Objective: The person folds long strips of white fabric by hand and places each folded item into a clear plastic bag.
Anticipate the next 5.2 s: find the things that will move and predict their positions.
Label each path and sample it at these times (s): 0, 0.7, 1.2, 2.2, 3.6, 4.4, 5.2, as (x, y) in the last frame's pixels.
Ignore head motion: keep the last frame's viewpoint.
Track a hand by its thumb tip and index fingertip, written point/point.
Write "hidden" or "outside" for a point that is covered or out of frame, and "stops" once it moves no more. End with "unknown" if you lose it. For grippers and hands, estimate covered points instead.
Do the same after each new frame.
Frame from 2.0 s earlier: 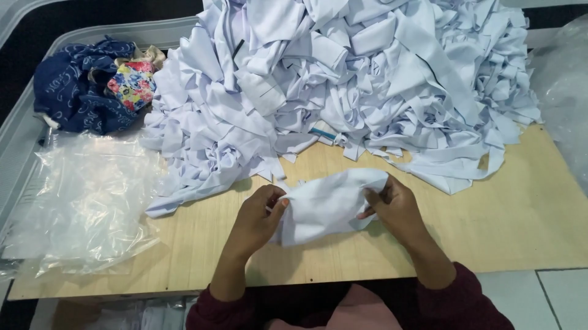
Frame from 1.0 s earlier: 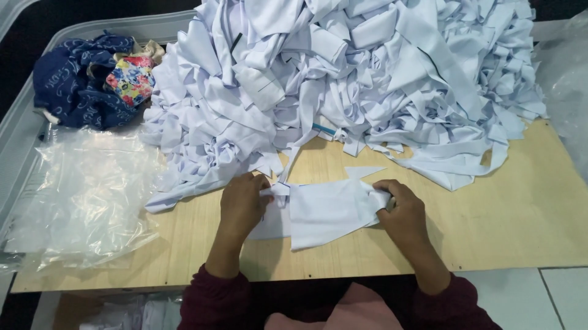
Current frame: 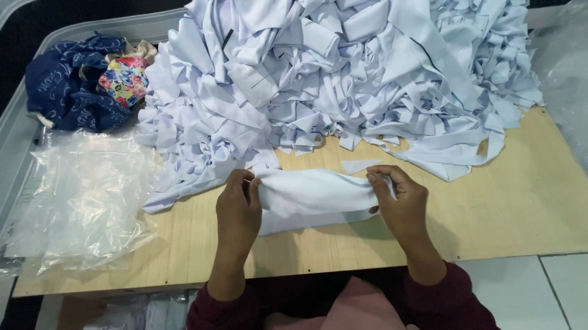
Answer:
white fabric panel stack: (317, 192) (314, 200) (244, 223) (244, 223) (311, 206) (310, 204) (309, 209)
white fabric strip with blue line: hidden hidden hidden hidden (316, 130) (277, 151) (371, 200)
clear plastic bag: (90, 200) (90, 200) (90, 200) (76, 154) (206, 206) stops
left hand: (255, 179)/(253, 180) (269, 204)/(255, 198) (151, 178)/(139, 178) (60, 149)/(46, 146) (265, 197)/(259, 188) (252, 145)/(249, 133) (260, 197)/(259, 209)
right hand: (371, 175)/(368, 172) (376, 188)/(379, 180) (203, 158)/(200, 153) (102, 123)/(94, 119) (324, 109)/(318, 107) (315, 174)/(313, 164) (415, 195)/(420, 186)

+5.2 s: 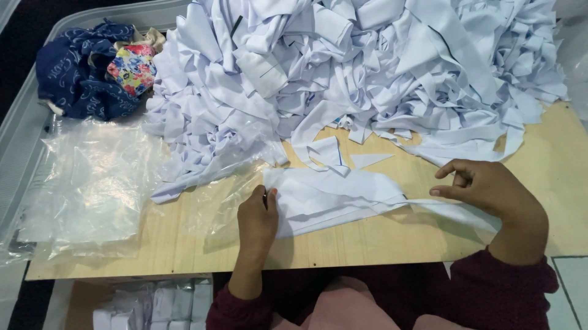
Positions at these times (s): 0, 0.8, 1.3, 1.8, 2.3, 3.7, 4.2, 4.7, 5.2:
white fabric panel stack: (322, 205) (323, 206) (324, 207) (322, 206) (325, 208) (329, 208) (337, 218) stops
white fabric strip with blue line: (386, 197) (375, 193) (378, 193) (377, 192) (328, 183) (334, 190) (337, 194) (332, 191) (336, 202)
white fabric scrap with short blue mark: (322, 148) (322, 148) (350, 137) (345, 145) stops
left hand: (271, 191)/(270, 204) (276, 196)/(267, 197) (276, 195)/(265, 194) (273, 204)/(264, 186) (300, 190)/(303, 181) (295, 225)/(291, 224) (291, 197)/(286, 185) (292, 198)/(294, 186) (292, 218)/(297, 217)
right hand: (432, 193)/(437, 184) (381, 152)/(381, 143) (404, 138)/(409, 122) (440, 229)/(439, 224) (364, 176)/(352, 171) (389, 211)/(387, 210) (380, 191)/(378, 185) (366, 194)/(364, 186) (391, 208)/(373, 196)

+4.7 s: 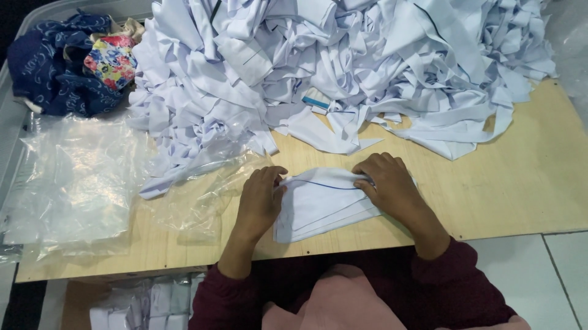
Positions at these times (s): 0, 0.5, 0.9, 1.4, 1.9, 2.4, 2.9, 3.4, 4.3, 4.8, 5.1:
white fabric panel stack: (326, 207) (329, 209) (327, 206) (327, 208) (326, 215) (323, 216) (327, 220) (324, 220) (326, 213) (327, 219) (321, 218)
white fabric strip with blue line: (323, 180) (327, 190) (327, 182) (329, 185) (326, 190) (320, 189) (324, 201) (321, 195) (326, 187) (327, 197) (323, 197)
left hand: (282, 189)/(285, 176) (283, 208)/(289, 207) (275, 182)/(274, 174) (282, 229)/(284, 228) (276, 198)/(274, 189) (283, 196)/(286, 193) (285, 214)/(291, 210) (286, 198)/(290, 196) (273, 192)/(278, 187) (283, 201)/(276, 194) (287, 197)/(271, 181)
right hand: (357, 182)/(356, 174) (382, 194)/(364, 183) (369, 178)/(365, 167) (385, 208)/(388, 205) (367, 189)/(367, 185) (347, 189)/(348, 187) (349, 201)/(343, 187) (349, 197)/(348, 192) (381, 182)/(376, 184) (383, 194)/(380, 187) (356, 187)/(357, 182)

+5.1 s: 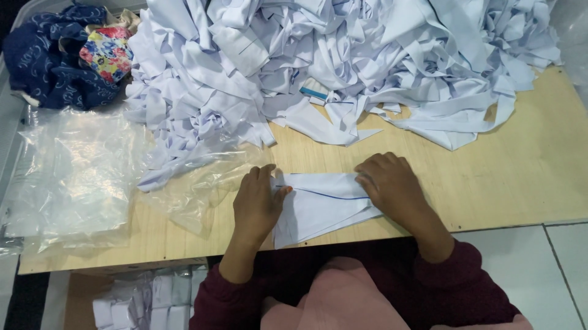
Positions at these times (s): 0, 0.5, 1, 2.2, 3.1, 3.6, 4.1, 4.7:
white fabric panel stack: (323, 209) (325, 208) (327, 213) (326, 198) (327, 200) (340, 196) (345, 197) (349, 191)
left hand: (289, 188)/(272, 172) (291, 192)/(291, 183) (286, 204)/(291, 202) (287, 203)/(289, 201) (263, 195)/(264, 191) (341, 227)/(332, 195) (348, 228)/(340, 196) (358, 223)/(350, 192)
right hand: (358, 178)/(359, 172) (347, 180)/(351, 180) (362, 195)/(357, 195) (344, 193)/(349, 192) (340, 194)/(345, 187) (378, 202)/(381, 171) (414, 195)/(409, 183) (430, 185)/(420, 176)

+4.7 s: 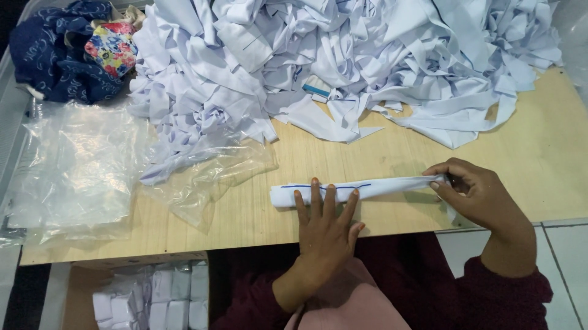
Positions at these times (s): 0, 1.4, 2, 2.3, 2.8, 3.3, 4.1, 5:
white fabric panel stack: (354, 191) (313, 190) (312, 191) (322, 191) (327, 191) (326, 193) (330, 183) (337, 178)
left hand: (363, 222)/(355, 191) (368, 230)/(351, 200) (337, 220)/(337, 203) (315, 201)/(312, 180) (310, 193)/(308, 186) (301, 186)/(305, 186) (320, 218)/(323, 210) (313, 201)/(324, 203)
right hand: (435, 186)/(424, 177) (345, 199)/(342, 180) (351, 192)/(345, 188) (350, 191)/(346, 187) (351, 191)/(346, 184) (352, 191)/(346, 185) (351, 164)/(348, 166) (319, 232)/(303, 226)

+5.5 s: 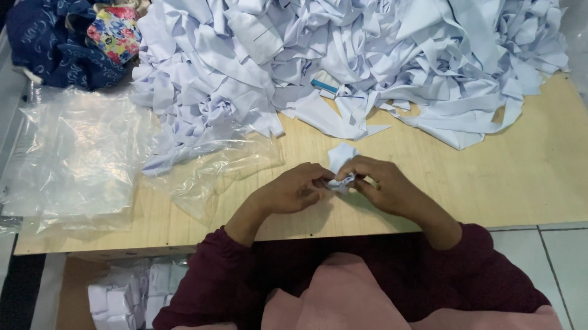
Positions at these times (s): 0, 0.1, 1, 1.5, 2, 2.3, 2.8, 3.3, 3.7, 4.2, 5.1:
white fabric panel stack: (342, 171) (343, 170) (339, 188) (347, 166) (341, 166) (343, 168) (342, 176) (345, 175) (347, 176) (339, 175) (345, 167)
left hand: (323, 196)/(333, 181) (330, 203)/(335, 187) (331, 199)/(333, 201) (334, 167)/(332, 162) (346, 179)/(328, 158) (322, 171)/(330, 166) (333, 188)/(334, 177) (337, 187)/(334, 184) (338, 183)/(333, 182) (324, 182)/(324, 170) (276, 166)/(274, 164)
right hand: (349, 183)/(341, 180) (349, 189)/(341, 190) (346, 175)/(342, 178) (355, 152)/(356, 136) (340, 170)/(335, 151) (353, 180)/(350, 172) (352, 187)/(355, 181) (353, 184)/(356, 177) (353, 187)/(356, 179) (355, 184)/(355, 180) (359, 176)/(362, 174)

